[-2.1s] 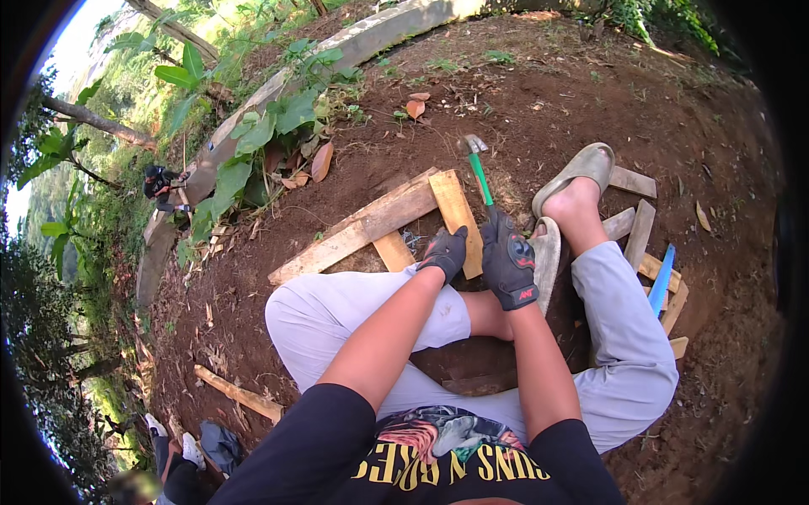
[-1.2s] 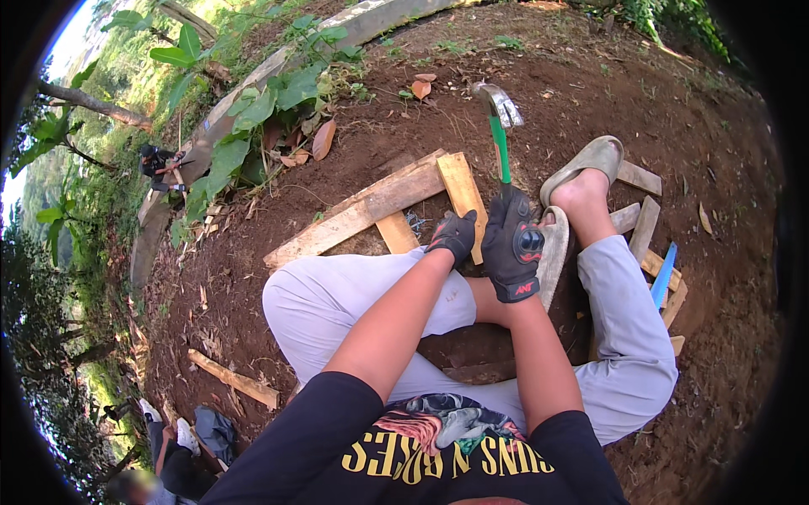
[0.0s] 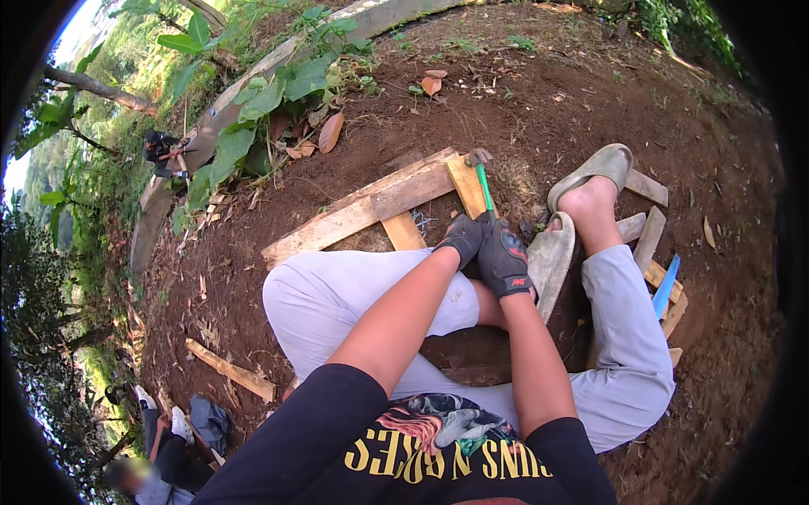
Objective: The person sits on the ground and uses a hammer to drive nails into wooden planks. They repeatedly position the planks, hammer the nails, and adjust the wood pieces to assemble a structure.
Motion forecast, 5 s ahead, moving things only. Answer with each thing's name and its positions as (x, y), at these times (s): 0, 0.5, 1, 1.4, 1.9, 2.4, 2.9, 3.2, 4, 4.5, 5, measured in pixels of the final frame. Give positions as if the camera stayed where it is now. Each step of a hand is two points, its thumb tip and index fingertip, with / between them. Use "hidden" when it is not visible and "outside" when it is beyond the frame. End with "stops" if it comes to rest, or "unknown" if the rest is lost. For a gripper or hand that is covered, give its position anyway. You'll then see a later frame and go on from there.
green-handled claw hammer: (487, 191) (477, 166) (518, 158) (561, 225) (532, 200) (534, 199) (506, 174) (502, 172) (450, 142) (451, 114) (466, 106)
U-shaped wooden plank frame: (436, 182) (414, 182) (427, 180) (417, 181) (386, 199) (474, 160) (457, 148) (448, 151) (452, 151) stops
left hand: (484, 216)/(474, 222) (465, 224)/(469, 216) (480, 215)/(467, 225) (467, 212)/(450, 214) (373, 201)/(408, 211) (412, 199)/(447, 231) (413, 169)/(436, 182) (419, 164)/(414, 164) (438, 153)/(411, 163) stops
right hand: (487, 226)/(493, 230) (481, 205)/(483, 204) (505, 204)/(510, 199) (548, 262)/(543, 273) (519, 251)/(516, 249) (502, 241)/(514, 237) (474, 209)/(501, 206) (472, 213)/(499, 208) (469, 178)/(472, 176) (464, 167)/(465, 156) (464, 159)/(472, 146)

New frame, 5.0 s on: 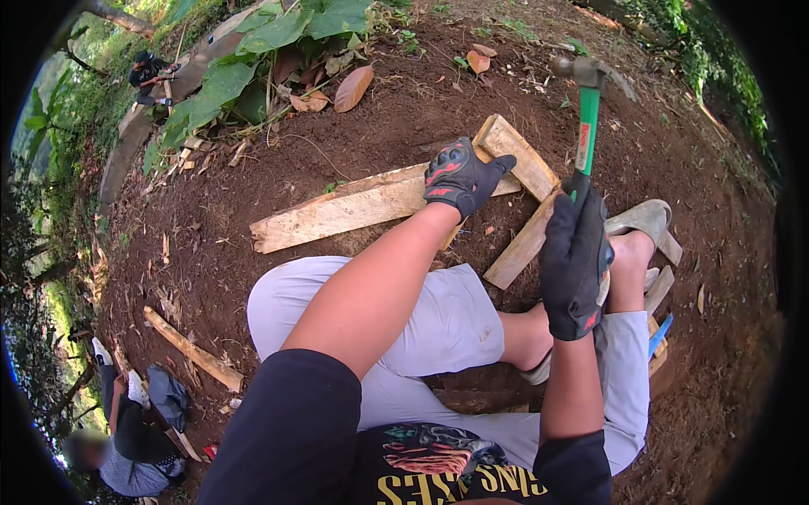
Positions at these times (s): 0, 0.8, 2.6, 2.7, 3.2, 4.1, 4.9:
green-handled claw hammer: (585, 139) (545, 170) (545, 178) (547, 179) (535, 213) (521, 217) (586, 229)
U-shaped wooden plank frame: (523, 160) (524, 156) (525, 197) (523, 197) (520, 200) (533, 210) (523, 201)
left hand: (512, 162)/(471, 156) (514, 164)/(472, 161) (486, 226)/(466, 174) (477, 225)/(463, 182) (477, 222)/(465, 195) (487, 234)/(460, 177) (484, 237)/(456, 175)
right hand: (564, 201)/(570, 184) (526, 220)/(533, 213) (543, 234)/(558, 216) (541, 232)/(558, 216) (534, 266)/(534, 261) (519, 272)/(523, 268) (535, 264)/(540, 259)

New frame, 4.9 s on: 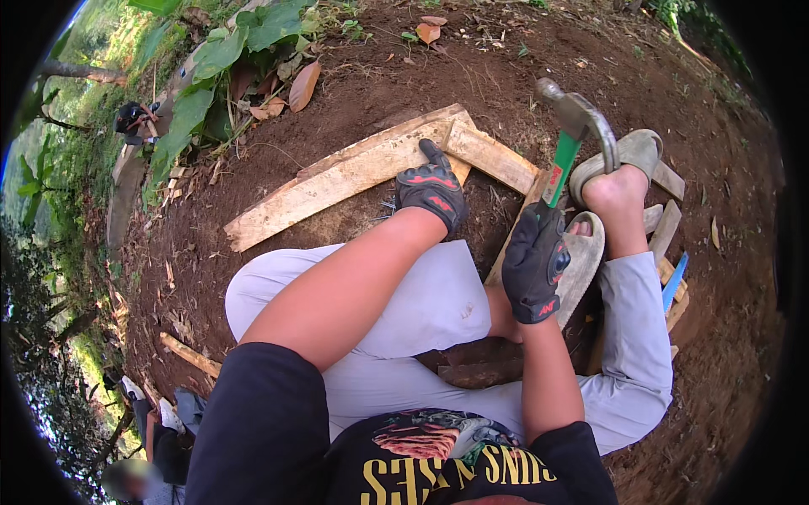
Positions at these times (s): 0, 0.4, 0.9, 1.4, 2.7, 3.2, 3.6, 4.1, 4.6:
green-handled claw hammer: (560, 170) (487, 181) (512, 182) (556, 183) (649, 164) (544, 35) (418, 47) (533, 150) (495, 139)
U-shaped wooden plank frame: (493, 158) (503, 167) (490, 158) (490, 157) (598, 202) (498, 117) (384, 126) (423, 140) (419, 145)
left hand: (460, 203)/(418, 146) (462, 202)/(421, 148) (459, 200)/(422, 146) (459, 198)/(419, 143) (580, 265)/(570, 224) (460, 40)/(458, 26) (384, 41)/(384, 64) (436, 100)/(393, 108) (419, 114)/(388, 107)
right hand: (512, 218)/(517, 212) (492, 233)/(499, 232) (497, 229)/(499, 223) (505, 222)/(506, 221) (597, 203)/(590, 196) (515, 145)/(484, 111) (373, 140)/(381, 118) (506, 192)/(514, 208) (485, 200)/(494, 189)

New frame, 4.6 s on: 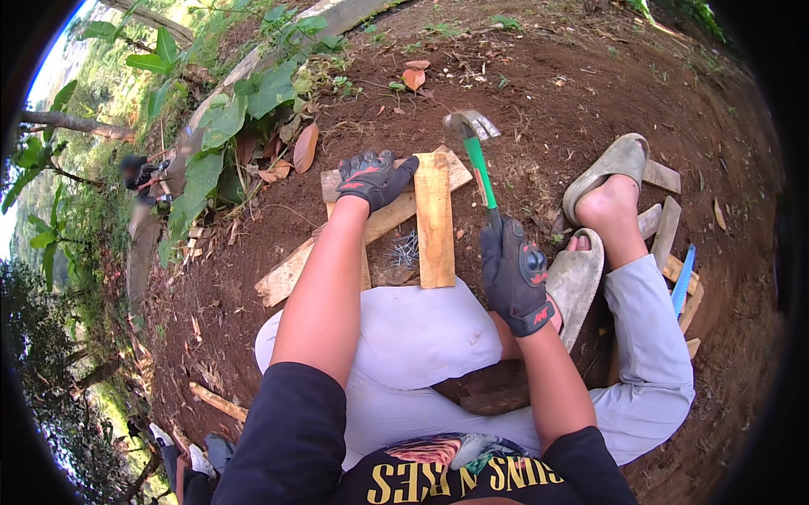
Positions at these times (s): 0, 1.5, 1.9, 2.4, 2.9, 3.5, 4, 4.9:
green-handled claw hammer: (484, 179) (511, 168) (534, 172) (520, 170) (518, 174) (515, 173) (510, 176) (509, 194)
U-shaped wooden plank frame: (420, 192) (425, 191) (388, 193) (361, 185) (376, 187) (401, 191) (431, 175) (419, 176)
left hand: (414, 163)/(387, 159) (417, 167)/(390, 164) (352, 114)/(362, 135) (335, 106)/(356, 146) (342, 103)/(369, 143) (362, 114)/(367, 139) (413, 177)/(396, 147) (408, 165)/(422, 140)
right hand: (482, 238)/(490, 225) (511, 216)/(516, 217) (522, 209)/(528, 219) (515, 208)/(518, 219) (517, 211)/(517, 219) (509, 212)/(514, 219) (507, 215)/(521, 221) (452, 246)/(489, 208)

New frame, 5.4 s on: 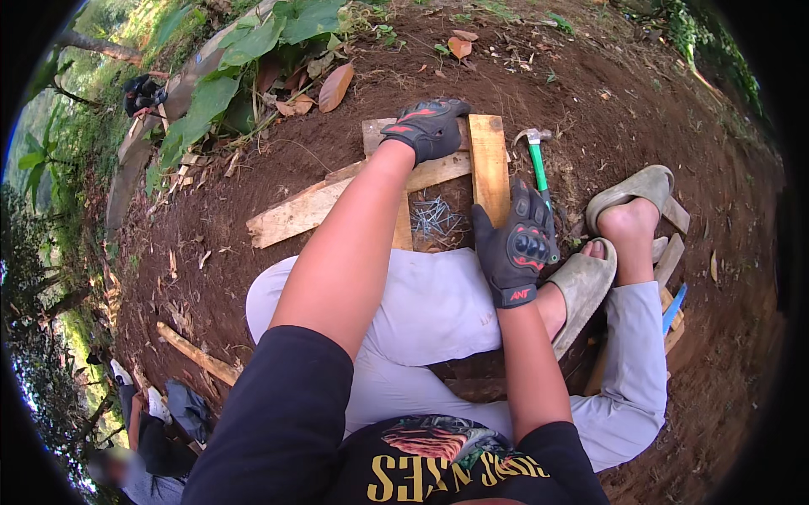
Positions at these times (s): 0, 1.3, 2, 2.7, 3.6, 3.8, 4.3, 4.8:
U-shaped wooden plank frame: (461, 141) (500, 155) stops
small metal nail: hidden hidden (496, 158) (494, 157) (477, 125) stops
left hand: (451, 130)/(465, 107) (327, 6)/outside (499, 171)/(497, 142) (507, 152)/(507, 134) (477, 132)/(464, 127) stops
right hand: (480, 212)/(514, 182) (433, 211)/(439, 208) (518, 155)/(507, 150) (512, 150)/(499, 144) (526, 181)/(544, 174) (529, 179)/(545, 175) (530, 179)/(547, 178) (538, 195)/(547, 180)

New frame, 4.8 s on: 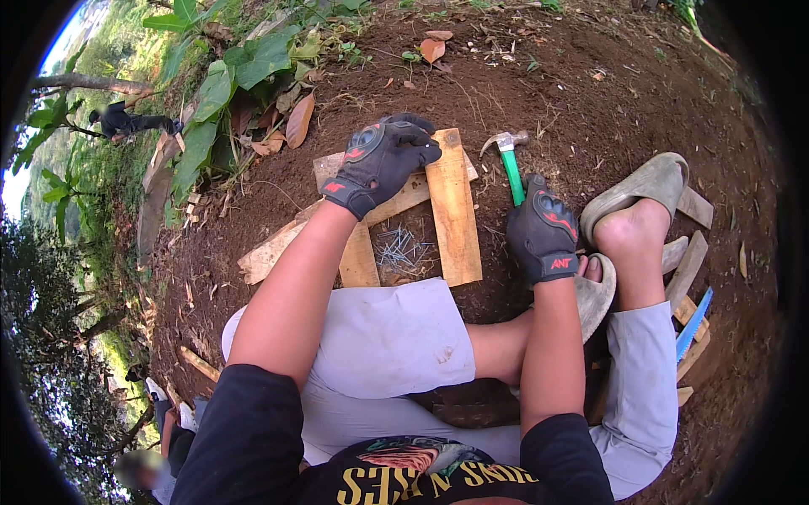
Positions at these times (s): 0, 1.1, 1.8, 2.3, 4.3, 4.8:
green-handled claw hammer: (517, 189) (484, 185) (483, 181) (471, 191) (514, 189) (536, 195)
U-shaped wooden plank frame: (445, 174) (445, 174) (445, 174) (445, 174) (430, 164) (420, 163)
left hand: (433, 155)/(426, 146) (445, 159)/(440, 147) (446, 161)/(444, 156) (444, 162)/(443, 151) (438, 175)/(426, 130) (430, 177)/(424, 129)
right hand: (522, 207)/(533, 187) (492, 222)/(496, 187) (491, 228)/(496, 184) (486, 230)/(491, 194) (502, 195)/(504, 191) (509, 233)/(529, 218)

